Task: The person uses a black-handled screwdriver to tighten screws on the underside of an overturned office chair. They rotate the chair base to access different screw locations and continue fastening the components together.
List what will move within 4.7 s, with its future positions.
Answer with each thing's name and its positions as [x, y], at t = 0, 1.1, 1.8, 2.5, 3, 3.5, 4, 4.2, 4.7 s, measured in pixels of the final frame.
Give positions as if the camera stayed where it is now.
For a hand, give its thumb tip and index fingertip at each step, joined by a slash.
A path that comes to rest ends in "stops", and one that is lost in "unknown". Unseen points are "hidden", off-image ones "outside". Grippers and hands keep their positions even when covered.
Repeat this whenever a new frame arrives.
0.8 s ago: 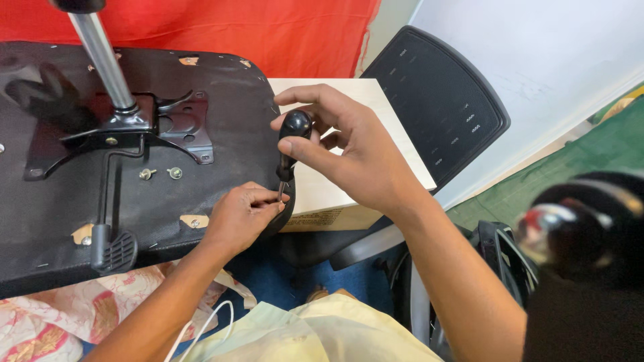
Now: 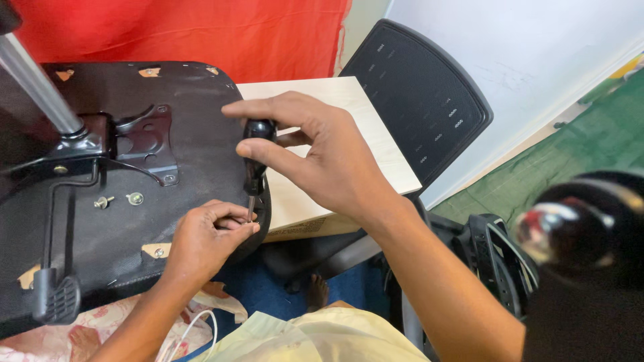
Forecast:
black-handled screwdriver: [257, 156] [249, 163] [260, 164] [271, 183] [281, 195] [271, 189] [263, 189] [267, 190] [253, 183]
small silver screw: [251, 221] [255, 223] [253, 220] [257, 228] [260, 238] [258, 233] [259, 229] [263, 228] [253, 226]
left hand: [254, 225]/[251, 216] [257, 223]/[254, 215] [254, 223]/[252, 212] [255, 227]/[254, 210] [251, 239]/[249, 215] [256, 238]/[256, 229] stops
right hand: [244, 154]/[232, 115] [233, 166]/[229, 129] [253, 161]/[252, 119] [252, 191]/[253, 174] [269, 217]/[264, 191] [268, 206]/[254, 184] [248, 201]/[247, 186] [258, 205]/[249, 184] [239, 191]/[242, 171]

